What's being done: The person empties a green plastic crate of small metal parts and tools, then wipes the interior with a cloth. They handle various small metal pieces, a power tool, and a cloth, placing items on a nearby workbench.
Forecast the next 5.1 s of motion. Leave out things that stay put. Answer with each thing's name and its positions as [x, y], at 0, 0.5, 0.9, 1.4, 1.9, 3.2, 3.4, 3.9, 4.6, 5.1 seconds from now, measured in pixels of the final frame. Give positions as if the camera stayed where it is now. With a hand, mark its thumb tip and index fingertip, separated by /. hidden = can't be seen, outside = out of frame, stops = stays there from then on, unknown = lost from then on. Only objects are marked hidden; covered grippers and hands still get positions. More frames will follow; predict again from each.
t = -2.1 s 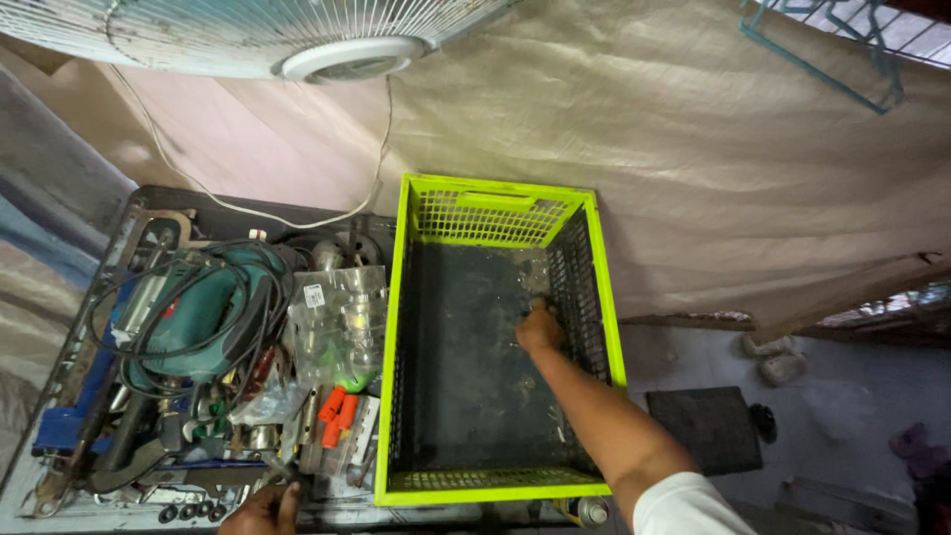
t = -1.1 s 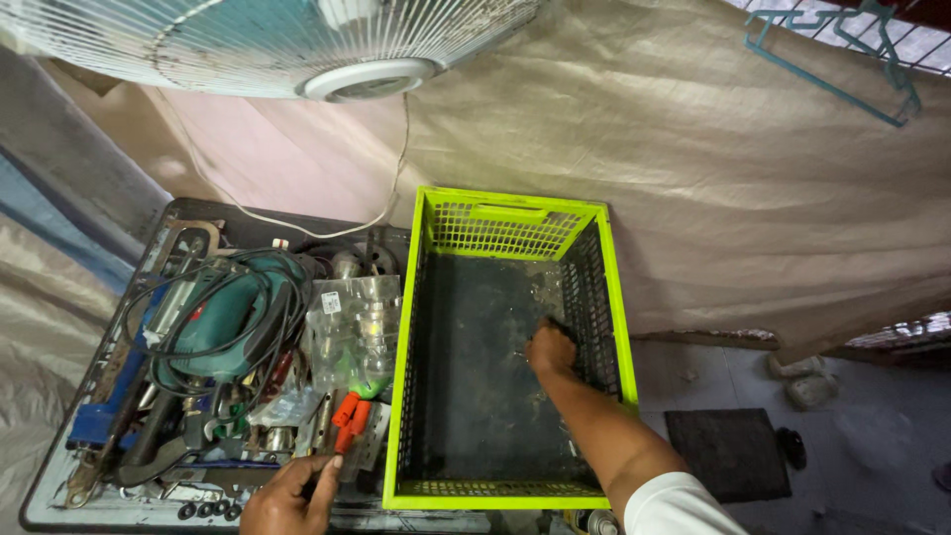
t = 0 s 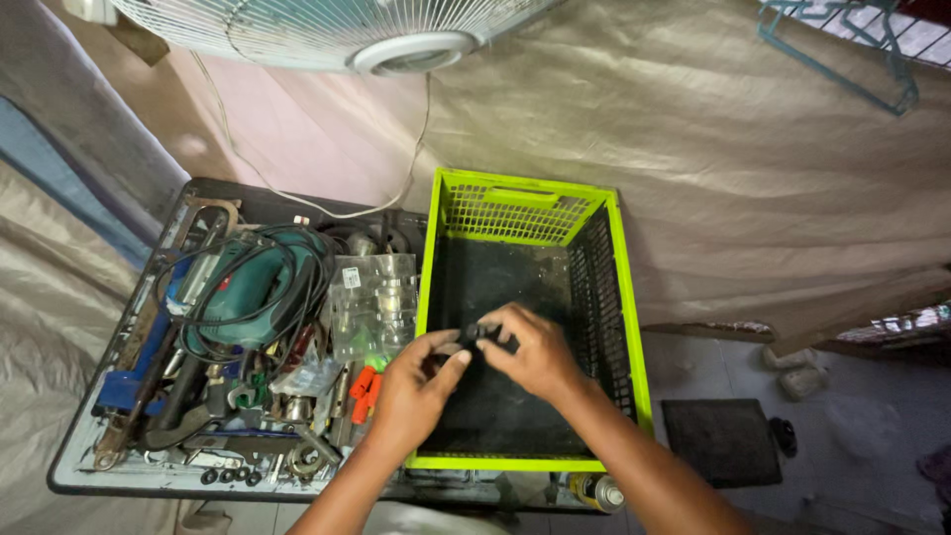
small black metal part: [478, 334] [462, 352] [384, 383] [163, 486] [209, 469] hidden hidden hidden hidden hidden
left hand: [462, 360]/[455, 341] [462, 373]/[454, 346] [395, 392]/[387, 368] [187, 478]/[164, 475] [213, 472]/[201, 460] unknown
right hand: [483, 343]/[487, 323] [469, 361]/[471, 344] [421, 373]/[409, 365] [479, 351]/[468, 329] [508, 346]/[500, 327] [620, 274]/[618, 263] [582, 244]/[580, 241] [487, 391]/[482, 389] [525, 321]/[536, 327] [527, 328]/[539, 331]

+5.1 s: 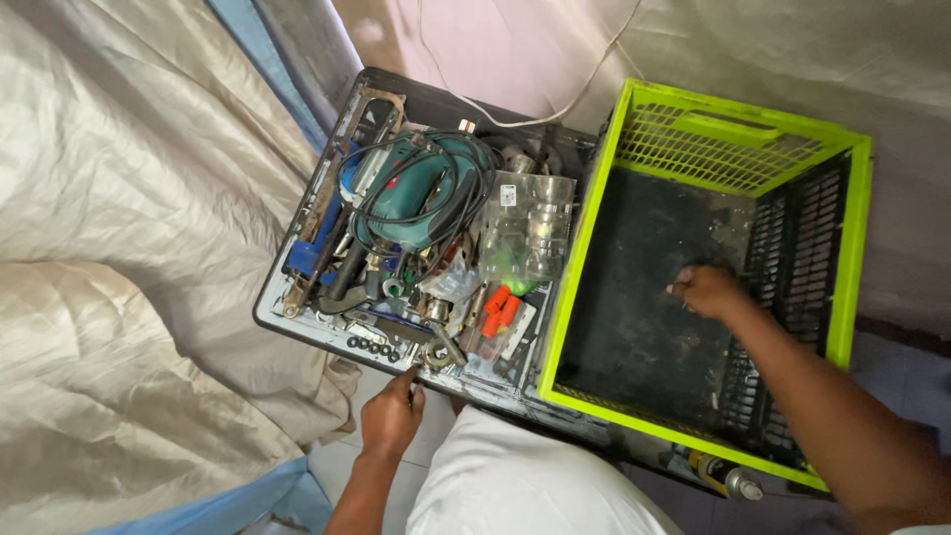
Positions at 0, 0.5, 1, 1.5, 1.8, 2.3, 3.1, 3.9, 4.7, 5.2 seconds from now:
bunch of thin metal screws: hidden hidden [688, 305] [677, 305] [677, 309] [691, 282] [707, 339] [292, 352] hidden hidden
left hand: [423, 387]/[415, 369] [433, 377]/[420, 364] [430, 375]/[423, 361] [447, 365]/[445, 349] [459, 350]/[455, 338] [618, 318]/[614, 297] [656, 337]/[663, 345] [307, 347]/[300, 349] [340, 328]/[333, 345] unknown
right hand: [671, 288]/[683, 294] [720, 281]/[715, 287] [687, 296]/[697, 316] [667, 312]/[680, 304] [670, 314]/[678, 308] [661, 279]/[659, 282] [686, 330]/[671, 323] [697, 315]/[683, 308] [746, 359]/[733, 352] [841, 350]/[834, 341]

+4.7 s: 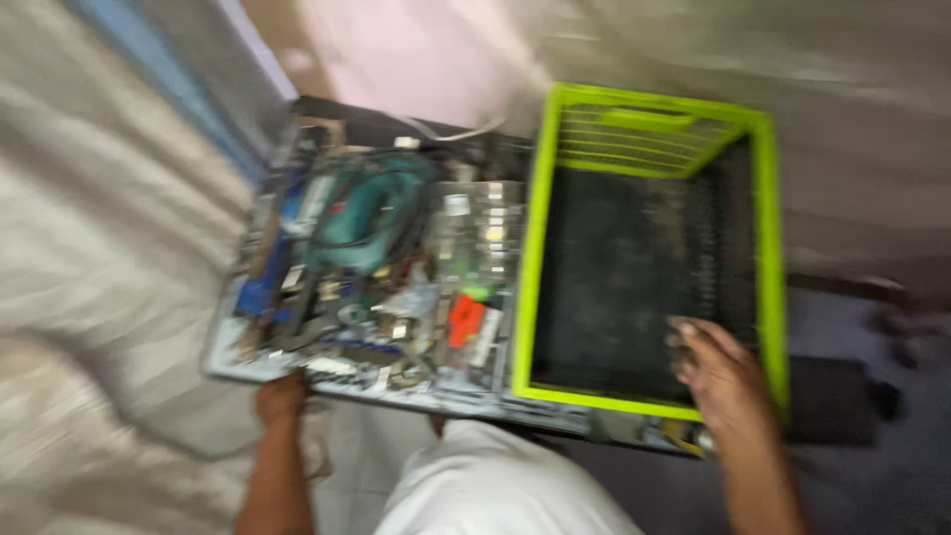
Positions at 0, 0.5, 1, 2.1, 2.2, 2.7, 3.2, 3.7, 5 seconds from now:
small white metal piece: hidden hidden hidden hidden hidden hidden hidden [606, 297] [458, 334]
right hand: [689, 329]/[677, 324] [763, 307]/[757, 301] [648, 376]/[649, 363] [653, 375]/[653, 371] [660, 381]/[659, 376] [661, 385]/[659, 379] [642, 370]/[648, 362] [620, 293]/[612, 301] [663, 349]/[662, 347]

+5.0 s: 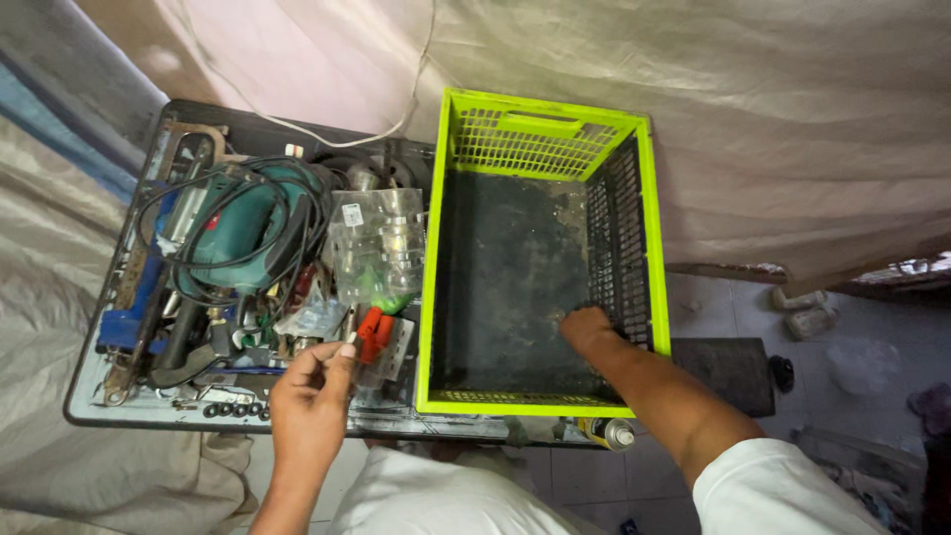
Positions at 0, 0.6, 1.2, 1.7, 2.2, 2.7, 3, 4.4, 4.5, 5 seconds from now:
small white metal piece: [351, 339] [443, 312] [466, 302] [422, 306] [362, 395] hidden hidden hidden hidden hidden
small bent metal clip: hidden [481, 311] [477, 313] [429, 309] hidden hidden hidden hidden hidden hidden
left hand: [349, 351]/[353, 350] [436, 326]/[439, 322] [462, 315]/[466, 313] [417, 318]/[419, 327] [361, 398]/[356, 406] [359, 395]/[355, 390] [351, 416]/[340, 398] [353, 399]/[349, 386] [355, 395]/[349, 381] [440, 309]/[438, 291]
right hand: [577, 333]/[577, 331] [489, 313]/[493, 318] [478, 313]/[478, 319] [434, 312]/[433, 313] [484, 286]/[481, 284] [495, 289]/[494, 287] [468, 323]/[469, 318] [432, 366]/[445, 354] [450, 351]/[459, 338] [467, 314]/[470, 308]

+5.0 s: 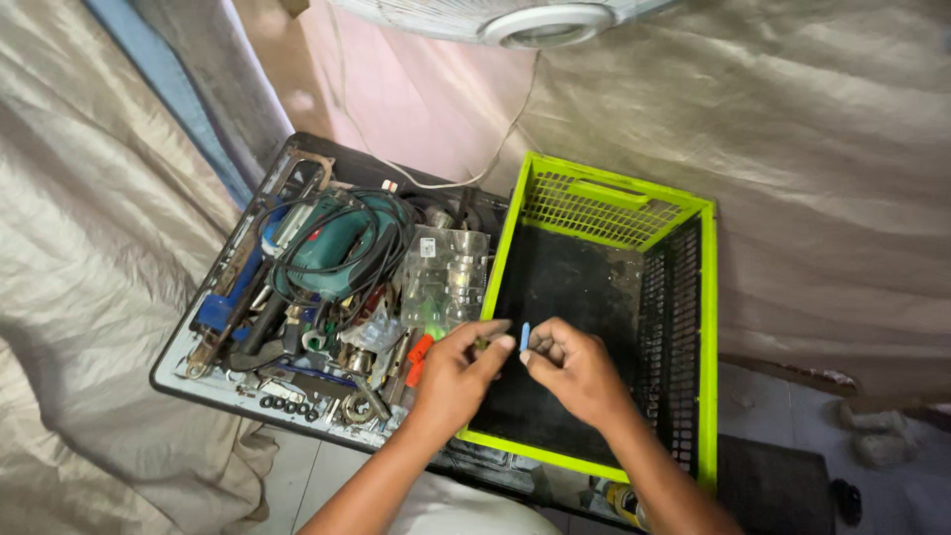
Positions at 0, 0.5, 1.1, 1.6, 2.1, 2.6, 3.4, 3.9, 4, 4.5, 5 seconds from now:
small grey cloth: [562, 481] [562, 481] [562, 481] [562, 481] [562, 481] [562, 481] [562, 481] [562, 481] [562, 481] [584, 484] [628, 389]
small blue stick: [525, 337] [545, 362] [500, 359] [400, 405] [407, 430] [417, 422] hidden hidden hidden hidden hidden
left hand: [506, 345]/[505, 329] [533, 353]/[541, 365] [494, 369]/[491, 358] [394, 415]/[384, 408] [410, 433]/[400, 426] [419, 431]/[407, 425] [399, 366]/[382, 371] [477, 343]/[465, 317] [500, 344]/[498, 320] [527, 355]/[531, 332] [631, 385]/[644, 402]
right hand: [526, 357]/[530, 352] [538, 373]/[554, 352] [523, 352]/[526, 377] [654, 409]/[645, 412] [716, 414]/[704, 416] [604, 418]/[601, 419] [595, 382]/[610, 358] [693, 501]/[700, 506] [632, 518]/[635, 519] [592, 498]/[607, 491] [631, 411]/[648, 372]

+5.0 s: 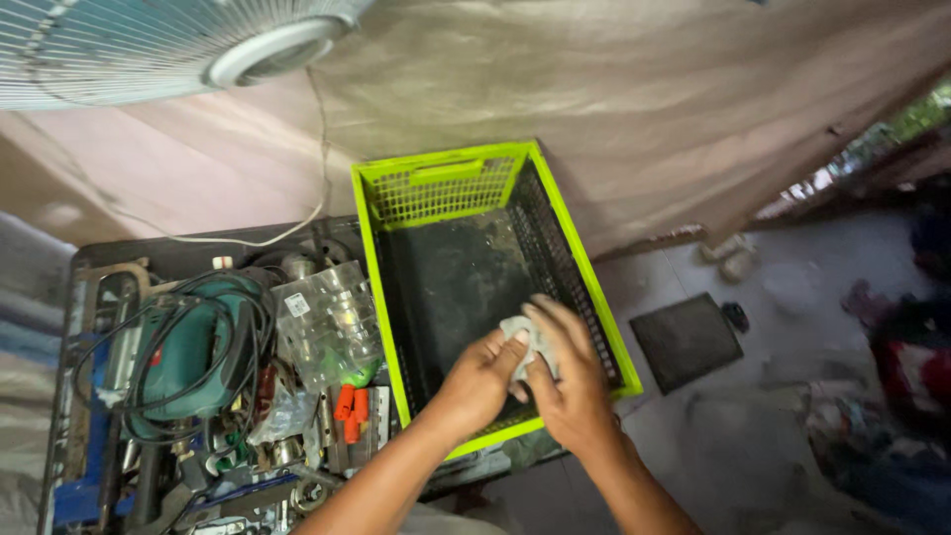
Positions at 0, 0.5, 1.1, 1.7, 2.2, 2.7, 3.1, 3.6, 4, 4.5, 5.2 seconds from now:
small grey cloth: [525, 343] [500, 315] [476, 291] [437, 392] [420, 323] [406, 267] [457, 222] [506, 210] hidden hidden [510, 222]
left hand: [528, 335]/[549, 341] [491, 313]/[489, 303] [470, 309]/[462, 297] [393, 313]/[359, 285] [394, 318]/[360, 290] [399, 317]/[364, 289] [403, 315]/[368, 286] [405, 313]/[372, 285] stops
right hand: [538, 359]/[535, 319] [508, 291]/[491, 284] [484, 281]/[478, 273] [445, 397]/[433, 392] [418, 361]/[419, 355] [409, 298]/[395, 279] [449, 237]/[450, 228] [497, 221]/[501, 219] [509, 241]/[510, 239] [535, 301]/[532, 294] [504, 240]/[509, 219]

